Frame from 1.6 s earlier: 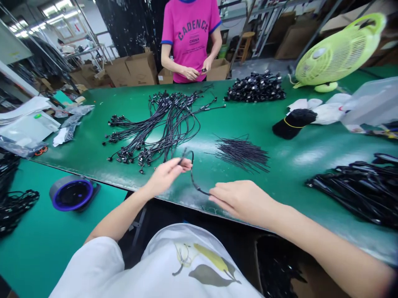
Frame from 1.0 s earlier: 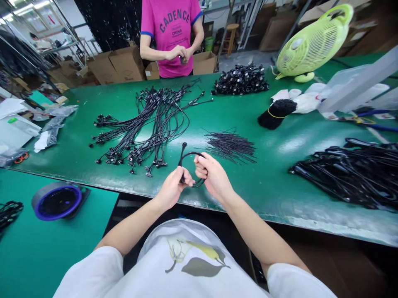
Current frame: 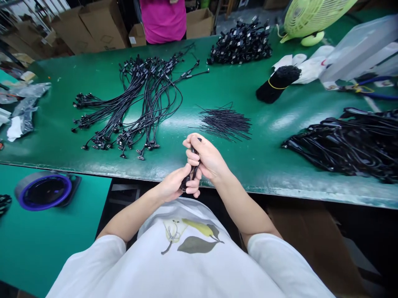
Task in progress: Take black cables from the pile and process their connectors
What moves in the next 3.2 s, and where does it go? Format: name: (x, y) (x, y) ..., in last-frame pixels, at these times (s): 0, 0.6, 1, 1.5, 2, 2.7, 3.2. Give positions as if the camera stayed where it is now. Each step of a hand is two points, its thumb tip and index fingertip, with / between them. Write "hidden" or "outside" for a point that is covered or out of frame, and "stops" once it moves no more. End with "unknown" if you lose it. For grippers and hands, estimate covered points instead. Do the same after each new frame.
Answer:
black cable with connectors: (193, 166) (193, 178) (195, 172) (190, 156) (194, 152) (186, 169) (172, 153)
black twist tie: hidden hidden hidden hidden (187, 156) (178, 157) (171, 158)
left hand: (193, 163)/(200, 177) (196, 177)/(190, 185) (196, 174)/(192, 180) (190, 158)/(188, 168) (191, 156)/(194, 155) (185, 171)/(188, 162) (163, 149)/(179, 147)
right hand: (191, 134)/(192, 141) (197, 177)/(197, 178) (198, 175)/(200, 176) (233, 116)/(230, 119) (193, 166)/(189, 166) (188, 175)/(189, 175) (174, 160)/(179, 168)

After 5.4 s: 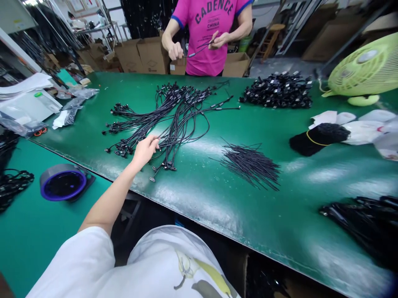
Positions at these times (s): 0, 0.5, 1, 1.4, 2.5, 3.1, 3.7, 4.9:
black cable with connectors: (167, 132) (160, 135) (170, 157) (177, 197) (180, 187) (187, 194) (197, 199) (208, 217)
left hand: (158, 141)/(161, 140) (132, 168)/(136, 172) (139, 168)/(144, 173) (165, 183)/(168, 186) (178, 192)/(178, 204) (186, 185)/(189, 198) (188, 197)/(186, 213) (207, 218)/(198, 229)

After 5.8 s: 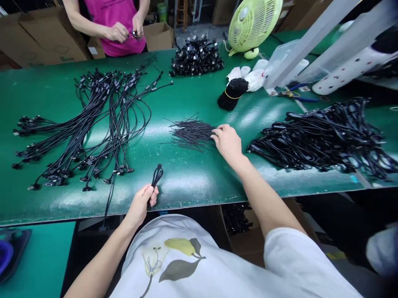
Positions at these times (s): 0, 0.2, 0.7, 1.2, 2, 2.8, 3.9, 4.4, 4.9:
black cable with connectors: (156, 178) (159, 177) (163, 177) (159, 193) (156, 193) (138, 198) (173, 174) (332, 117) hidden
black twist tie: hidden (215, 135) (156, 180) hidden hidden (139, 199) (172, 179) hidden hidden
left hand: (158, 186)/(159, 193) (160, 184)/(161, 190) (162, 184)/(167, 177) (156, 197)/(158, 207) (155, 201)/(159, 201) unknown
right hand: (208, 136)/(207, 138) (218, 136)/(217, 137) (169, 184)/(167, 186) (160, 211)/(150, 206) (159, 200)/(164, 201) (143, 197)/(149, 200) (167, 177)/(162, 179) (323, 121)/(335, 111) (223, 144)/(213, 139)

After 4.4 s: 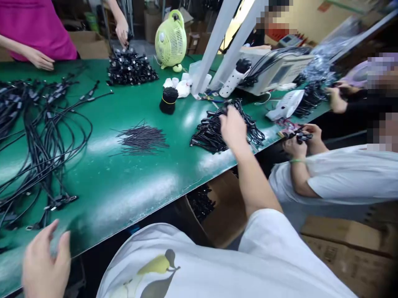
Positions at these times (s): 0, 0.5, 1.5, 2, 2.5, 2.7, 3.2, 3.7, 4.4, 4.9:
black cable with connectors: hidden hidden outside outside (22, 209) (67, 217) (26, 216) (12, 240) (64, 223) (95, 236)
right hand: (221, 115)/(225, 108) (163, 144)/(156, 142) outside outside (97, 188)/(104, 188) (82, 229)/(92, 222) (108, 184)/(109, 182) (112, 209)/(122, 205) (60, 206)/(80, 210) (66, 208)/(72, 215)

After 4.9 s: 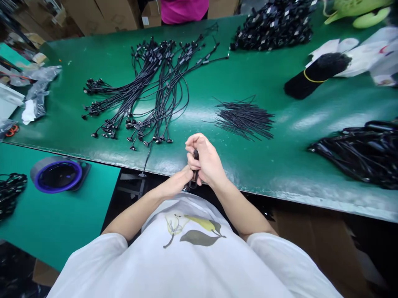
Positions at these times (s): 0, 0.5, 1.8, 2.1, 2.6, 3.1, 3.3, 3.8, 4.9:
black cable with connectors: (195, 168) (200, 160) (202, 173) (200, 150) (204, 144) (202, 155) (195, 167) (190, 173) (185, 160)
black twist tie: hidden hidden hidden hidden (245, 122) hidden hidden hidden (188, 159)
left hand: (192, 171)/(196, 184) (200, 162)/(199, 173) (202, 173)/(198, 182) (198, 156)/(196, 164) (206, 150)/(207, 154) (202, 158)/(200, 166) (200, 165)/(195, 171) (198, 171)/(197, 170) (180, 140)/(191, 156)
right hand: (199, 136)/(189, 145) (209, 122)/(194, 138) (206, 176)/(209, 173) (249, 117)/(246, 118) (245, 123)/(242, 126) (201, 166)/(197, 162) (198, 172)/(196, 169) (198, 169)/(200, 172) (195, 162)/(195, 167)

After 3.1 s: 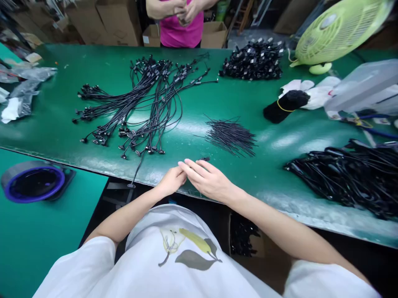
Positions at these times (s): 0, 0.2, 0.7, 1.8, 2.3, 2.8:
black cable with connectors: (193, 168) (186, 180) (181, 186) (177, 172) (183, 166) (188, 159)
black twist tie: hidden hidden hidden (179, 171) (184, 167) (188, 164)
left hand: (193, 172)/(191, 179) (191, 179)/(186, 184) (189, 184)/(187, 183) (173, 153)/(183, 169) (185, 166)/(191, 164) (196, 168)/(195, 165)
right hand: (192, 179)/(188, 175) (189, 185)/(187, 181) (188, 182)/(190, 185) (186, 175)/(186, 179) (187, 169)/(187, 175) (189, 174)/(185, 171)

